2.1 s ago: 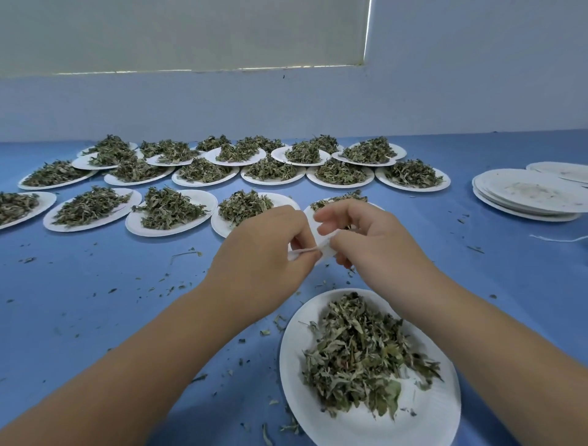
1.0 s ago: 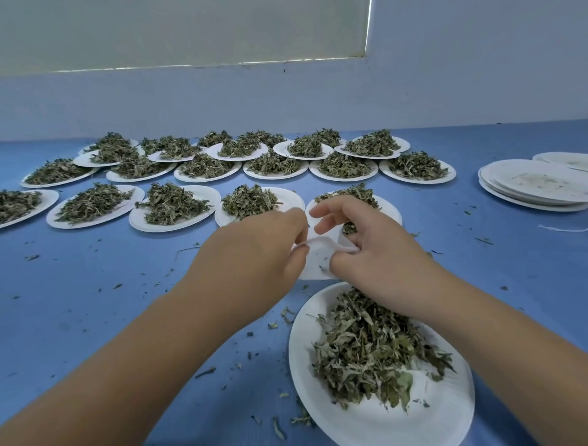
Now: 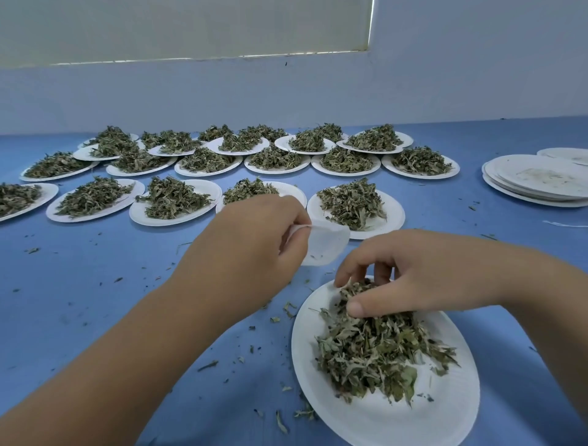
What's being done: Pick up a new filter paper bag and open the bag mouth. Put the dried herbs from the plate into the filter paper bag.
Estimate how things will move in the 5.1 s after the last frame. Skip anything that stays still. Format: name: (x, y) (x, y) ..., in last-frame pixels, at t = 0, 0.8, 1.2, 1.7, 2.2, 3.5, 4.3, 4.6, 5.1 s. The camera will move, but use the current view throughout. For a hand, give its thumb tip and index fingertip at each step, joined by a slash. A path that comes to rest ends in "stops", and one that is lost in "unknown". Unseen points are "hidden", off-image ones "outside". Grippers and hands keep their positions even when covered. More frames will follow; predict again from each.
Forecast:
white filter paper bag: (322, 245) (327, 264) (321, 265) (323, 266) (323, 270) (328, 264) (326, 255) (318, 243) (327, 250)
clump of dried herbs: (360, 297) (364, 278) (341, 264) (336, 272) (337, 276) (335, 270) (330, 263) (319, 246) (325, 253)
left hand: (301, 224)/(301, 234) (312, 243)/(314, 249) (318, 246)/(320, 252) (318, 246)/(318, 255) (323, 247)/(321, 257) (318, 240)/(317, 254) (321, 235)/(323, 247) (305, 222)/(310, 233) (315, 226)/(319, 235)
right hand: (340, 307)/(329, 287) (350, 280)/(345, 280) (323, 274)/(316, 255) (321, 273)/(328, 253) (321, 256)/(320, 267) (338, 279)/(340, 254) (329, 257)/(322, 259) (360, 240)/(320, 239) (365, 252)/(313, 254)

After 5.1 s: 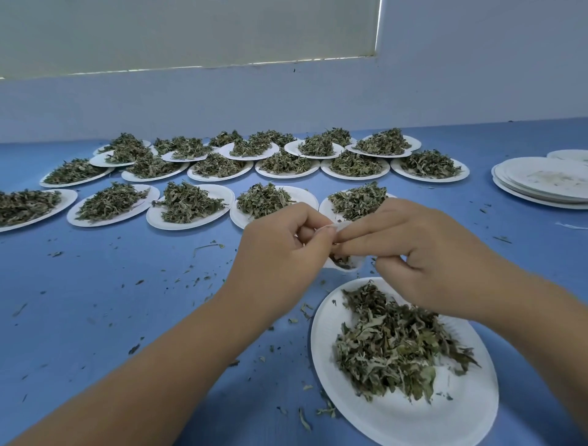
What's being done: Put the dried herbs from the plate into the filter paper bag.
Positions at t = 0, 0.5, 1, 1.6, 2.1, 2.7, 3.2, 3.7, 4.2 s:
white filter paper bag: (344, 252) (338, 250) (341, 239) (338, 243) (340, 253) (346, 262) (344, 252) (332, 248) (335, 250)
clump of dried herbs: (342, 256) (338, 254) (332, 244) (328, 248) (335, 257) hidden hidden hidden hidden
clump of dried herbs: hidden hidden (363, 352) (367, 316) (368, 260) (355, 262) (347, 253) (341, 244) (344, 249)
left hand: (331, 229)/(337, 238) (331, 229)/(335, 238) (319, 219)/(324, 227) (314, 223)/(318, 229) (325, 233)/(327, 243) (333, 245)/(340, 253) (324, 229)/(328, 240) (320, 218)/(320, 231) (318, 219)/(320, 229)
right hand: (381, 254)/(330, 257) (376, 259)/(342, 277) (346, 391)/(303, 326) (352, 333)/(332, 318) (363, 259)/(357, 261) (340, 267)/(346, 256) (361, 222)/(364, 218) (336, 279)/(337, 220) (346, 274)/(347, 235)

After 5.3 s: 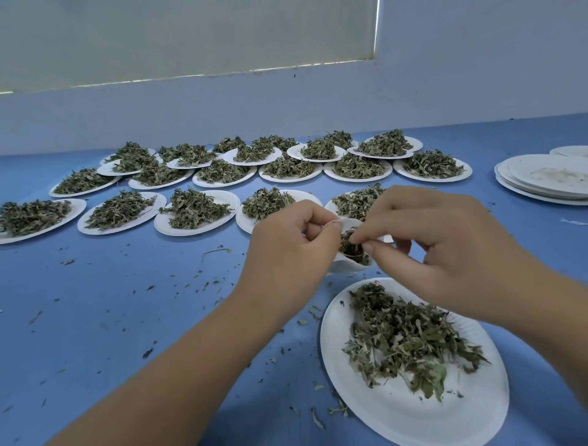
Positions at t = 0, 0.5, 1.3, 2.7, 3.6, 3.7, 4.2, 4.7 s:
white filter paper bag: (347, 248) (346, 246) (358, 258) (348, 250) (351, 247) (352, 248) (367, 258) (374, 267)
clump of dried herbs: (353, 246) (351, 245) hidden (339, 247) (337, 242) (338, 244) hidden hidden
clump of dried herbs: hidden hidden hidden (433, 322) (421, 319) (419, 316) (414, 294) (401, 263)
left hand: (340, 223)/(343, 234) (337, 222)/(340, 234) (352, 228)/(364, 233) (326, 222)/(335, 227) (328, 218)/(331, 220) (328, 221)/(333, 224) (344, 232)/(346, 238) (352, 243)/(355, 250)
right hand: (366, 241)/(351, 247) (366, 266)/(345, 260) (348, 299)/(335, 280) (437, 303)/(418, 268) (412, 333)/(390, 309) (416, 327)/(398, 308) (407, 294)/(401, 280) (407, 264)/(409, 257)

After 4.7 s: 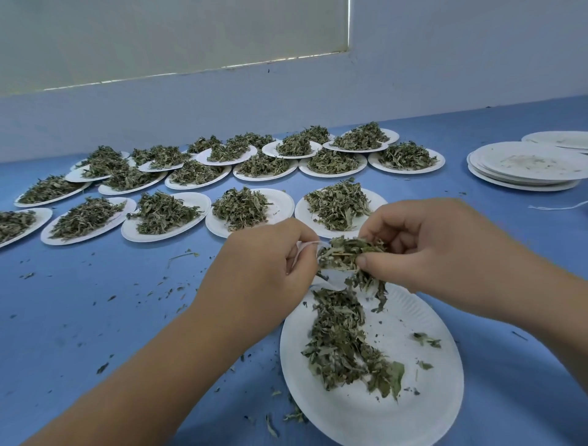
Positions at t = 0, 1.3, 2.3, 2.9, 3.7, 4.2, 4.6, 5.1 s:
white filter paper bag: (331, 267) (332, 276) (317, 255) (339, 266) (314, 253) (319, 264) (333, 262) (337, 263)
clump of dried herbs: (353, 262) (337, 273) (324, 252) (344, 265) (317, 251) (322, 255) (326, 259) (332, 266)
left hand: (308, 243)/(312, 249) (321, 249)/(329, 257) (301, 225)/(308, 235) (329, 246)/(340, 254) (304, 223)/(311, 231) (318, 229)/(326, 239) stops
right hand: (358, 263)/(361, 255) (338, 278)/(336, 263) (327, 288)/(330, 235) (332, 279)/(322, 265) (331, 285)/(309, 262) (324, 305)/(311, 289) (337, 254)/(337, 249) (344, 248)/(361, 231)

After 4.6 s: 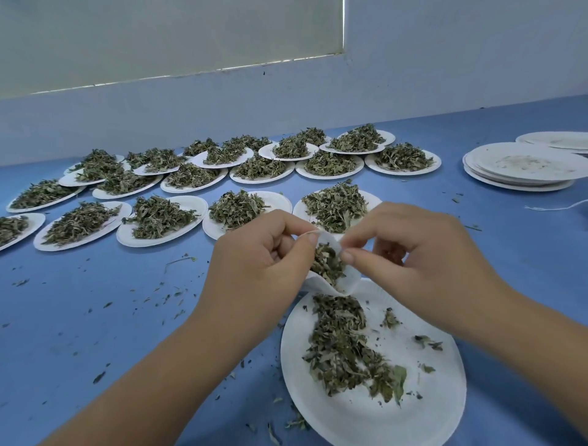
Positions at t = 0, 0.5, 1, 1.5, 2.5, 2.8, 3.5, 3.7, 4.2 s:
white filter paper bag: (333, 266) (337, 266) (340, 271) (354, 286) hidden hidden (311, 259) (317, 266) (325, 267)
clump of dried herbs: (326, 263) (332, 269) (340, 283) (355, 299) hidden hidden (306, 262) (312, 267) hidden
clump of dried herbs: (338, 351) (338, 351) (338, 351) (338, 351) hidden hidden (358, 302) (363, 263) (349, 265)
left hand: (315, 234)/(323, 242) (315, 237)/(323, 245) (327, 242)/(336, 250) (342, 256)/(357, 258) unknown
right hand: (337, 258)/(337, 253) (344, 251)/(361, 234) (327, 267)/(318, 264) (323, 263)/(336, 268) unknown

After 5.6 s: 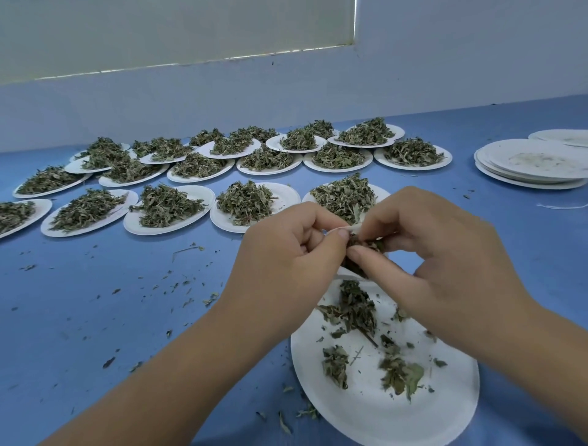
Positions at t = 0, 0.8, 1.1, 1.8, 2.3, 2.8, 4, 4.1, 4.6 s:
white filter paper bag: (351, 257) (349, 250) (353, 250) (375, 269) (386, 272) (383, 279) (305, 230) (306, 232) (310, 235)
clump of dried herbs: (364, 252) (349, 249) (352, 250) hidden hidden hidden (303, 227) (304, 228) (307, 234)
left hand: (345, 232)/(353, 244) (329, 220)/(339, 232) (337, 219)/(347, 231) (362, 239)/(376, 247) (371, 245)/(387, 250) (374, 246)/(390, 254) (284, 185)/(294, 185) (285, 187)/(295, 186) (291, 193)/(305, 193)
right hand: (354, 249)/(364, 237) (380, 225)/(363, 207) (344, 240)/(340, 205) (343, 252)/(333, 241) (357, 247)/(350, 251) (343, 271)/(335, 266) (439, 348)/(426, 329) (433, 349)/(429, 337) (401, 344)/(379, 316)

